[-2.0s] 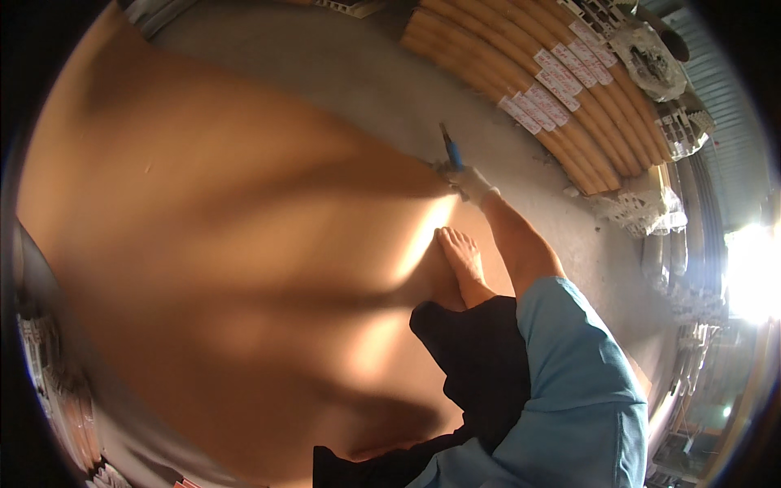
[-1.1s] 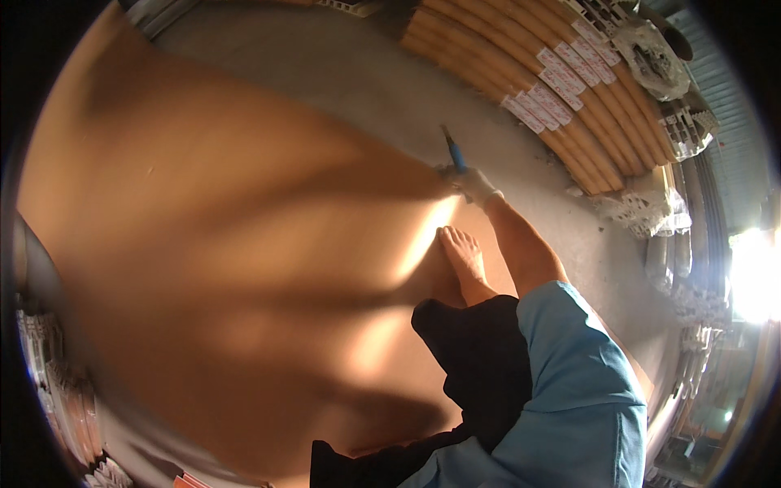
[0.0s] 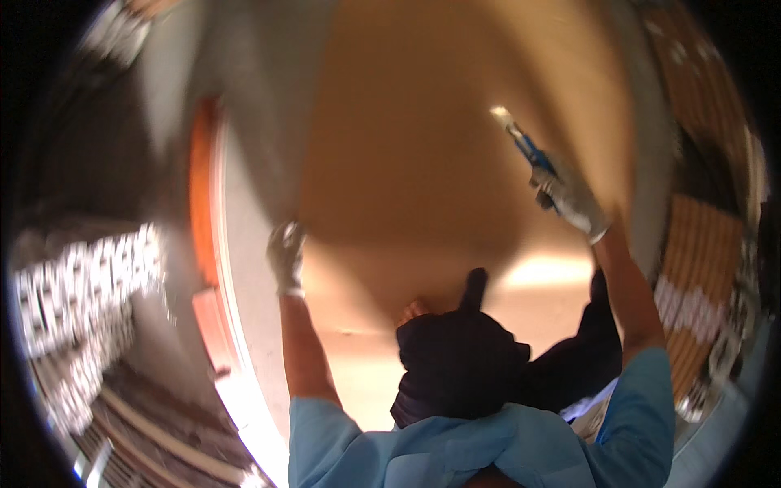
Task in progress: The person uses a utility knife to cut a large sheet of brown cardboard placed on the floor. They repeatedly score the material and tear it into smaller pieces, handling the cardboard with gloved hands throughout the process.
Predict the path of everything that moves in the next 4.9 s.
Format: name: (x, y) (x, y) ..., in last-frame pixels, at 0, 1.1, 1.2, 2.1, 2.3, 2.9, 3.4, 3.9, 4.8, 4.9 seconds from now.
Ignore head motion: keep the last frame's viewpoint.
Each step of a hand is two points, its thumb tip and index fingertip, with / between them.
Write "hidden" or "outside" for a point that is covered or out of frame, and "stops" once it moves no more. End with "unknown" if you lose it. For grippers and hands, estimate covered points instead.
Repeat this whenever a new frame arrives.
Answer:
blue utility knife: (532, 152) (321, 230) (321, 230) (322, 231) (345, 233) (537, 251) (523, 252) (558, 252) (653, 274) (682, 285)
long brown cardboard sheet: (458, 128) (450, 126) (447, 128) (460, 131) (459, 139) (473, 157) (508, 124) (524, 117) (522, 147) (522, 141)
left hand: (300, 228)/(291, 223) (305, 211)/(308, 207) (302, 211)/(305, 207) (310, 208)/(309, 206) (310, 210)/(307, 208) (297, 211)/(295, 209) (473, 240)/(477, 218) (446, 239)/(447, 217) (436, 239)/(439, 218) (436, 240)/(437, 219)
right hand: (532, 171)/(528, 164) (357, 238)/(331, 218) (359, 238)/(332, 218) (355, 240)/(338, 225) (376, 242)/(356, 225) (544, 261)/(529, 237) (526, 255)/(521, 245) (519, 253)/(518, 248) (632, 264)/(629, 262) (657, 270)/(656, 267)

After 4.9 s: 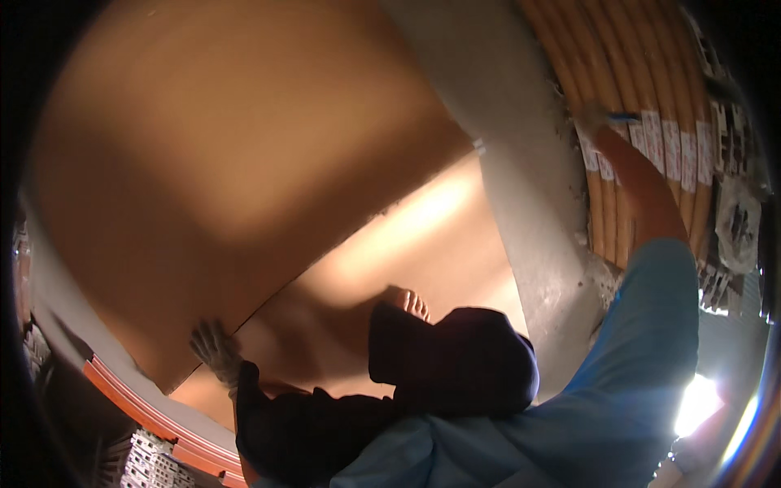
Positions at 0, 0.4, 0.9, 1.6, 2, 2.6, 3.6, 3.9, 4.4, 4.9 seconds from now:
blue utility knife: (617, 117) (500, 147) (580, 91) (515, 115) (410, 259) (276, 440) outside outside outside outside
long brown cardboard sheet: (238, 146) (214, 148) (203, 190) (107, 248) (122, 224) hidden hidden hidden hidden hidden
left hand: (226, 333)/(212, 318) (231, 328)/(210, 312) (231, 327)/(202, 313) (128, 344)/(117, 327) (135, 336)/(127, 320) (116, 407)/(108, 401) unknown
right hand: (560, 117)/(558, 112) (453, 105)/(464, 111) (521, 8)/(508, 6) (538, 58)/(528, 56) (366, 211)/(363, 210) (134, 306)/(182, 333) unknown

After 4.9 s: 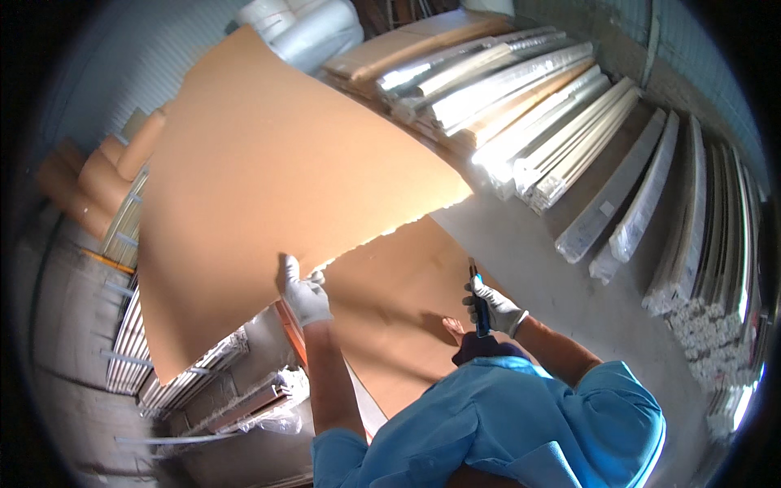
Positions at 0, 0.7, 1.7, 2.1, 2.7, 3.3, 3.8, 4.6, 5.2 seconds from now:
blue utility knife: (480, 305) (564, 375) (642, 453) (645, 478) (618, 459) (622, 406) (627, 404) (621, 404) (615, 412)
long brown cardboard sheet: (269, 177) (411, 345) outside outside (535, 471) (532, 458) (533, 462) (528, 459) (546, 462)
left hand: (286, 257)/(290, 254) (449, 460)/(453, 440) outside outside outside outside outside outside outside
right hand: (474, 278)/(467, 288) (564, 340)/(549, 336) (639, 444)/(631, 445) (644, 471)/(637, 469) (615, 451)/(614, 452) (616, 407)/(618, 405) (622, 405)/(622, 402) (616, 407)/(617, 402) (611, 417)/(614, 412)

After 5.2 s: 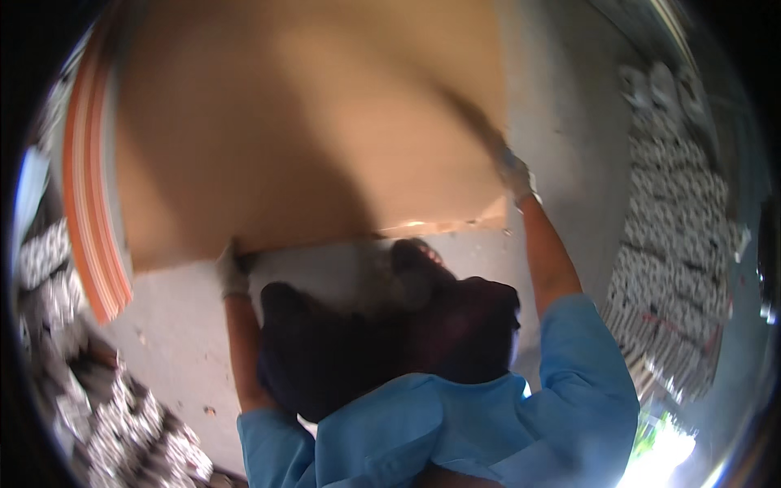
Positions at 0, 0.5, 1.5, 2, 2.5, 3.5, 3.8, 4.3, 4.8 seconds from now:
blue utility knife: (506, 159) (500, 160) (521, 164) (512, 158) (514, 158) (505, 164) stops
long brown cardboard sheet: (311, 116) (323, 81) (329, 13) (338, 77) (297, 109) (323, 61) (339, 25) (330, 64) (329, 75)
left hand: (232, 237)/(238, 235) (226, 237)/(233, 235) (247, 233)/(248, 233) (235, 229)/(240, 234) (237, 236)/(238, 239) (213, 247)/(219, 242) (213, 245)/(218, 238) (206, 243)/(216, 241) (205, 242)/(214, 239)
right hand: (495, 160)/(502, 160) (493, 161)/(500, 165) (514, 165)/(519, 166) (503, 160)/(510, 163) (503, 159)/(507, 164) (497, 167)/(506, 167) (497, 166)/(506, 166) (495, 161)/(503, 167) (494, 168)/(502, 168)

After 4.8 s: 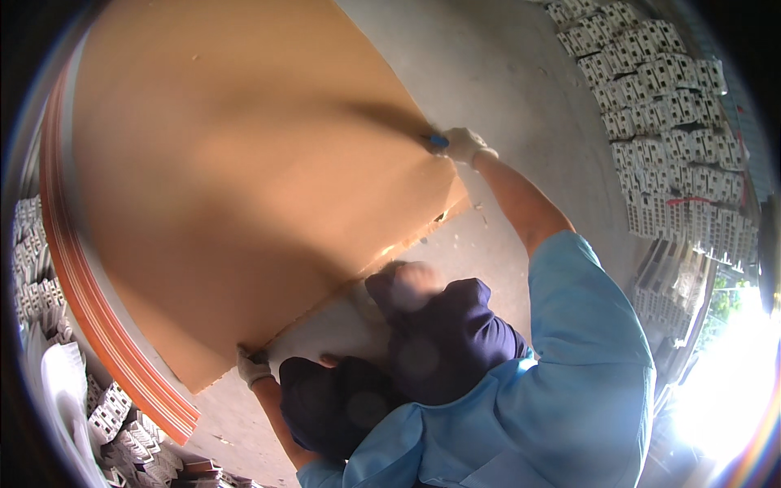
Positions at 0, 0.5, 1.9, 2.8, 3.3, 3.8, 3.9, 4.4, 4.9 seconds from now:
blue utility knife: (438, 142) (439, 146) (466, 144) hidden hidden hidden hidden hidden hidden
long brown cardboard sheet: (244, 165) (245, 167) (189, 8) stops
left hand: (235, 344)/(241, 338) (236, 341)/(242, 338) (128, 268)/(108, 250) (36, 291)/(52, 311) unknown
right hand: (434, 151)/(444, 145) (435, 156)/(448, 149) (458, 155)/(472, 150) unknown

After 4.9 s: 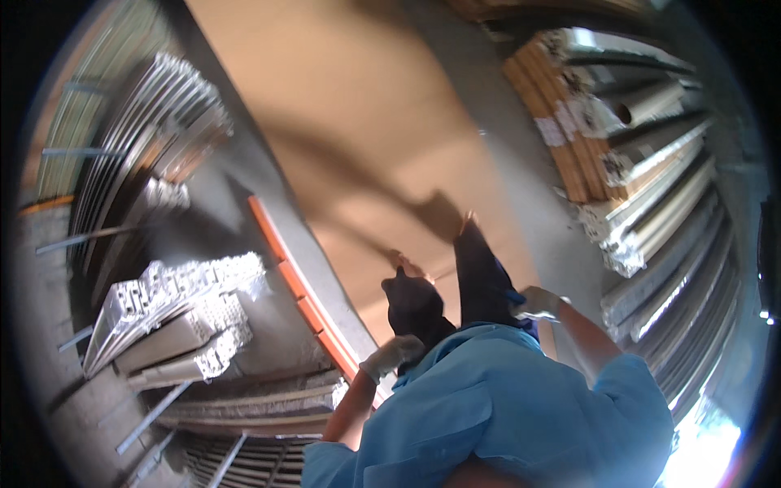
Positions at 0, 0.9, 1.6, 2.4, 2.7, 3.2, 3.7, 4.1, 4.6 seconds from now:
blue utility knife: (517, 299) (486, 149) (483, 113) (318, 214) (318, 217) (333, 210) (360, 197) (382, 187) (413, 169)
long brown cardboard sheet: (360, 140) (360, 140) (371, 131) (340, 158) (340, 157) (351, 161) (355, 168) (359, 164) (366, 157)
left hand: (417, 345)/(419, 345) (337, 250)/(335, 253) (307, 234)/(295, 241) (317, 220)/(311, 224) (315, 222)/(312, 223) (316, 225)/(314, 226) (320, 215)/(310, 212) (341, 194)/(334, 190) (355, 188)/(347, 181)
right hand: (513, 317)/(514, 312) (479, 153)/(486, 154) (476, 115)/(482, 117) (326, 210)/(316, 210) (327, 213)/(315, 215) (342, 205)/(331, 208) (377, 188)/(366, 189) (376, 191)/(374, 189) (412, 173)/(407, 173)

